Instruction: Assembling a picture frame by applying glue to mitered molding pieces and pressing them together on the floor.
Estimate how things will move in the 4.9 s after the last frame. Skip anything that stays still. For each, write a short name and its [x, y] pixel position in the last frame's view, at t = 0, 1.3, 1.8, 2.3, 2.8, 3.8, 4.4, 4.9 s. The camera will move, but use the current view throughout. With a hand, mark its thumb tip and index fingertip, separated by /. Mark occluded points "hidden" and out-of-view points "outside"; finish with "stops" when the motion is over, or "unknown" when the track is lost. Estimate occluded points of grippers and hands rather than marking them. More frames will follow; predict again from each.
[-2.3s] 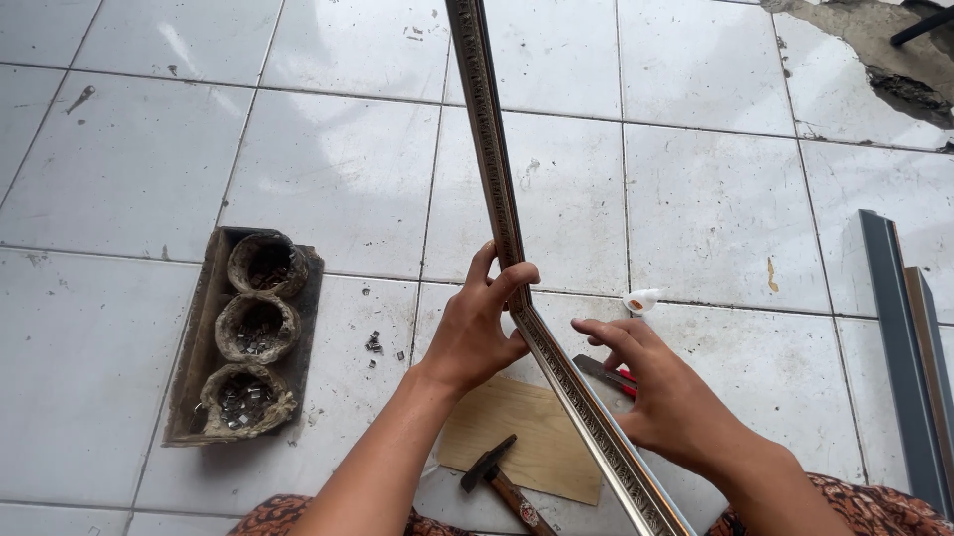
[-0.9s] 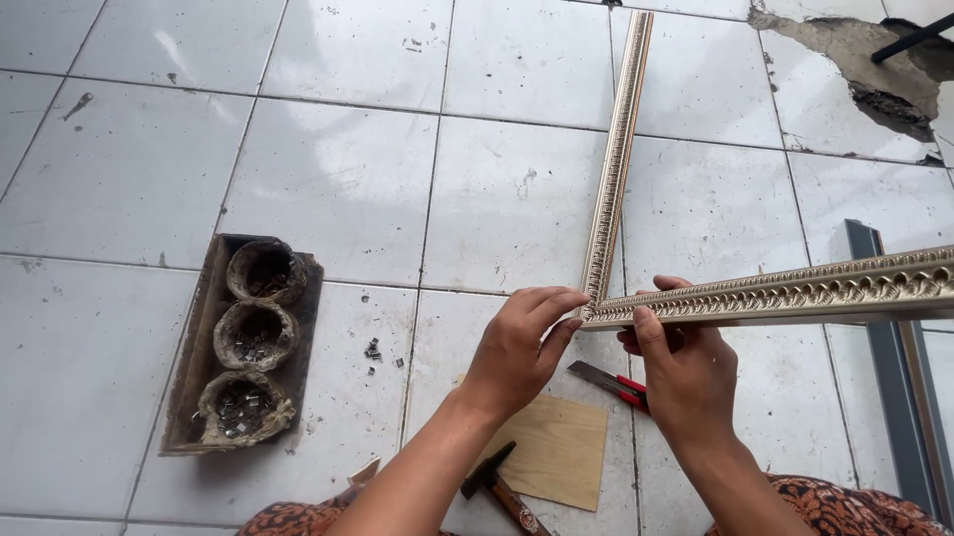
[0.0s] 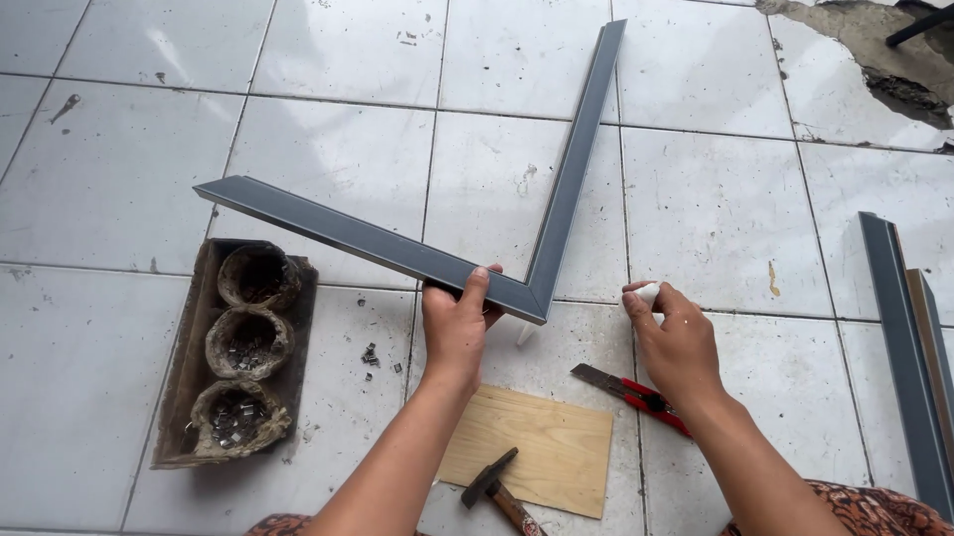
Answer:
small white glue bottle: [645, 295] [578, 331] [578, 331] [582, 338] [585, 343] [659, 311] stops
left hand: [485, 270]/[466, 266] [492, 281]/[475, 277] [494, 280]/[474, 276] [490, 278]/[471, 276] [489, 277]/[472, 275] [482, 278]/[487, 276] stops
right hand: [628, 291]/[628, 293] [558, 338]/[564, 338] [559, 334]/[566, 336] [563, 341]/[570, 347] [566, 348]/[576, 352] [608, 342]/[622, 308] [539, 363]/[546, 311] [547, 369]/[548, 335]

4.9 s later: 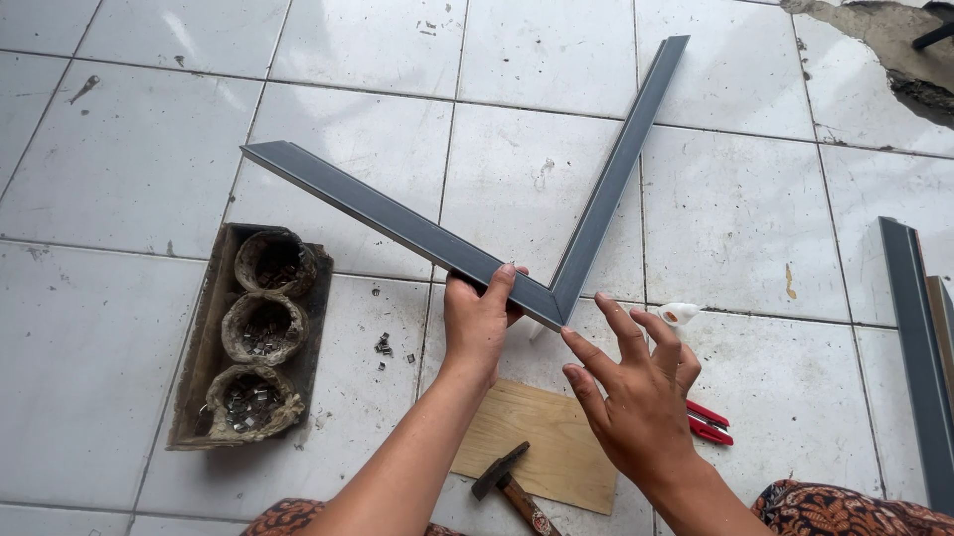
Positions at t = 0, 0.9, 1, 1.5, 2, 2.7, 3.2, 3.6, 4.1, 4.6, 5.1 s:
L-shaped gold frame half: [556, 310] [634, 308] [626, 317] [582, 320] [577, 298] [588, 311] stops
long gold molding piece: [920, 357] [920, 357] [920, 357] [920, 357] [920, 357] [920, 357] [920, 357] [923, 412] outside outside [664, 408]
short gold molding piece: [944, 328] [944, 328] [944, 328] [944, 328] [944, 328] [944, 328] [944, 328] [944, 328] [944, 328] outside outside
left hand: [506, 271]/[505, 268] [581, 277]/[624, 217] [545, 252]/[568, 213] [534, 263]/[531, 265] [511, 267]/[517, 271] [575, 397]/[568, 401] outside outside outside [886, 514]/[862, 488] [602, 422]/[612, 370]
right hand: [566, 367]/[568, 333] [621, 298]/[640, 275] [654, 291]/[665, 264] [639, 279]/[614, 249] [607, 304]/[602, 289] [667, 354]/[646, 323] outside outside outside [933, 493]/[953, 479] outside/[936, 469]

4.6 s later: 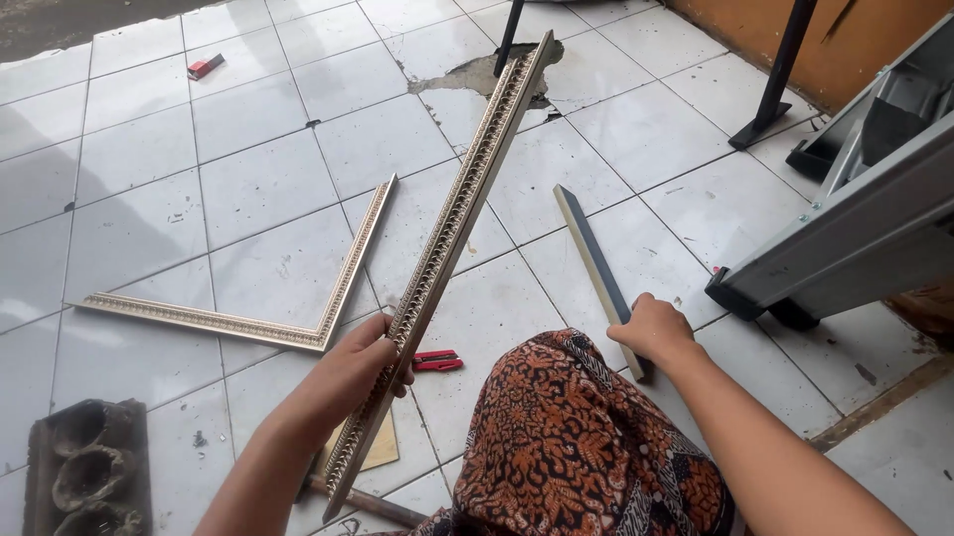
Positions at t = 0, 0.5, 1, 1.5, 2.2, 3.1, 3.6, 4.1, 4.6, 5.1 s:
L-shaped gold frame half: [320, 341] [320, 341] [320, 341] [320, 341] [320, 341] [336, 327] [321, 329] stops
long gold molding piece: [440, 261] [355, 370] [246, 358] [188, 329] [148, 364] [55, 320] [55, 320] [101, 333] [89, 333] [87, 335]
short gold molding piece: [599, 278] [610, 258] [451, 193] [413, 248] [398, 295] [374, 294] [371, 300] [357, 275] stops
red utility knife: [425, 362] [425, 362] [425, 362] [425, 362] [430, 398] [410, 398] stops
left hand: [395, 356]/[415, 351] [325, 401]/[318, 366] [220, 370]/[227, 341] [266, 371]/[263, 316] [329, 414]/[324, 408] [327, 348]/[312, 316] [306, 345]/[292, 323] [341, 384]/[332, 358] stops
right hand: [618, 330]/[639, 314] [604, 299]/[610, 314] [431, 266]/[436, 245] [408, 346]/[395, 326] [403, 371]/[406, 369] [373, 346]/[372, 364] [360, 338]/[365, 348] [345, 336]/[374, 304] [349, 338]/[374, 362] [349, 336]/[368, 361]

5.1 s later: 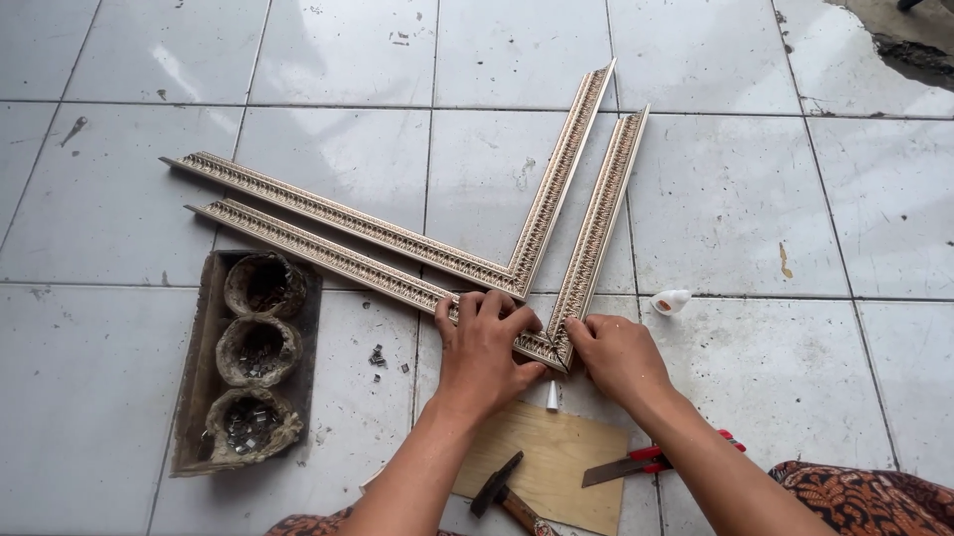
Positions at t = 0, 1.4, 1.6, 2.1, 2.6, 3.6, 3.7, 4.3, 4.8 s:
long gold molding piece: [382, 278] [370, 280] [375, 279] [376, 279] [369, 283] [350, 287] [349, 286] [380, 303] [408, 289]
left hand: [535, 369]/[534, 332] [534, 360]/[536, 321] [533, 360]/[537, 321] [532, 360]/[536, 321] [531, 360]/[547, 310] [525, 355]/[550, 317] [528, 351]/[561, 321] [530, 350]/[560, 340] [537, 353]/[564, 339]
right hand: [574, 322]/[585, 364] [572, 335]/[568, 378] [572, 337]/[567, 378] [571, 336]/[566, 379] [567, 340]/[563, 379] [561, 339]/[563, 380] [564, 343]/[564, 378] [694, 365]/[689, 365] [652, 304]/[653, 286]

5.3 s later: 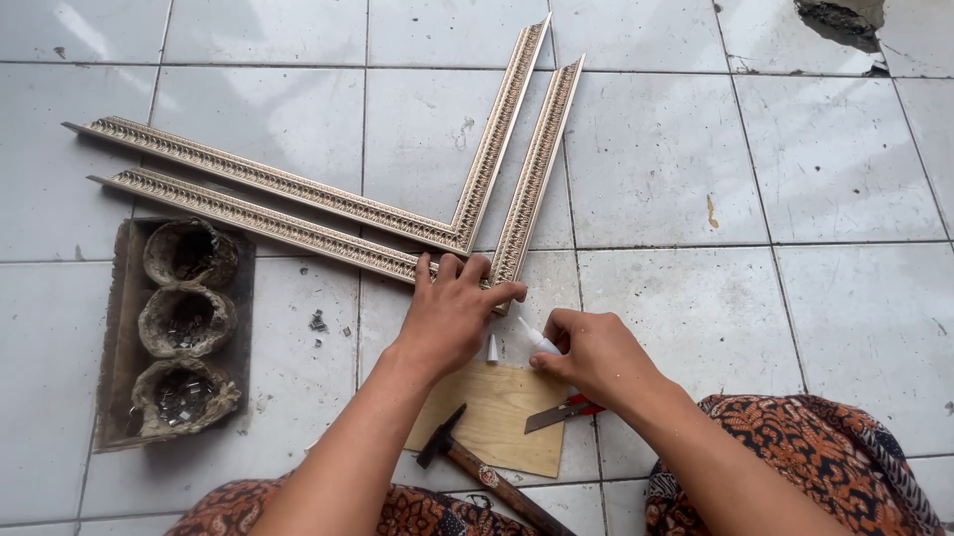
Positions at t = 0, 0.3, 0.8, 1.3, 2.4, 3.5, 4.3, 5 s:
small white glue bottle: [541, 342] [532, 340] [533, 336] [533, 337] [531, 337] [635, 268] stops
right hand: [539, 363]/[552, 349] [532, 359]/[550, 354] [532, 356]/[548, 351] [531, 358]/[549, 353] [530, 354]/[549, 355] [622, 277]/[643, 258] [541, 335]/[563, 297] [505, 322]/[528, 303]

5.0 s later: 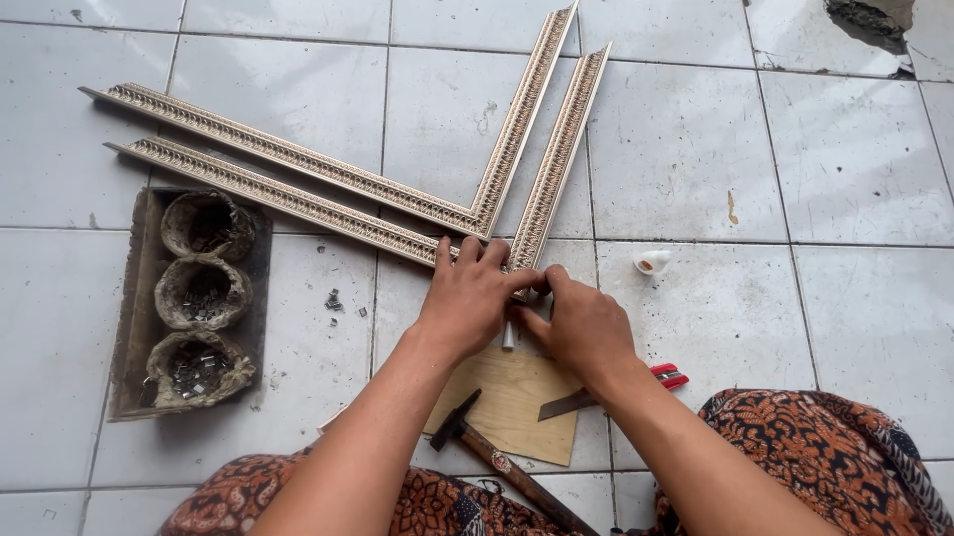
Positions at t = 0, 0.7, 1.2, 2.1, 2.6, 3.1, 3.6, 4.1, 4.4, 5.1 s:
long gold molding piece: [319, 211] [319, 210] [321, 209] [333, 215] [343, 215] [355, 215] [325, 90] [411, 57] [416, 67] [431, 76]
short gold molding piece: [559, 164] [557, 165] [564, 157] [566, 173] [577, 167] [580, 166] [725, 88] [735, 287] [726, 343] [672, 377]
left hand: [503, 294]/[528, 283] [498, 297]/[525, 283] [508, 299]/[528, 285] [504, 308]/[500, 267] [524, 307]/[512, 260] [465, 250]/[424, 267] [452, 213]/[425, 180] [528, 272]/[508, 153] [530, 270]/[519, 204] [518, 275]/[521, 227]
right hand: [524, 310]/[547, 292] [544, 337]/[532, 336] [592, 286]/[597, 344] [568, 289]/[563, 300] [570, 227]/[549, 239] [570, 234]/[561, 236] [565, 239]/[567, 223] [545, 271]/[568, 255] [525, 282]/[551, 268] [651, 262]/[656, 238]

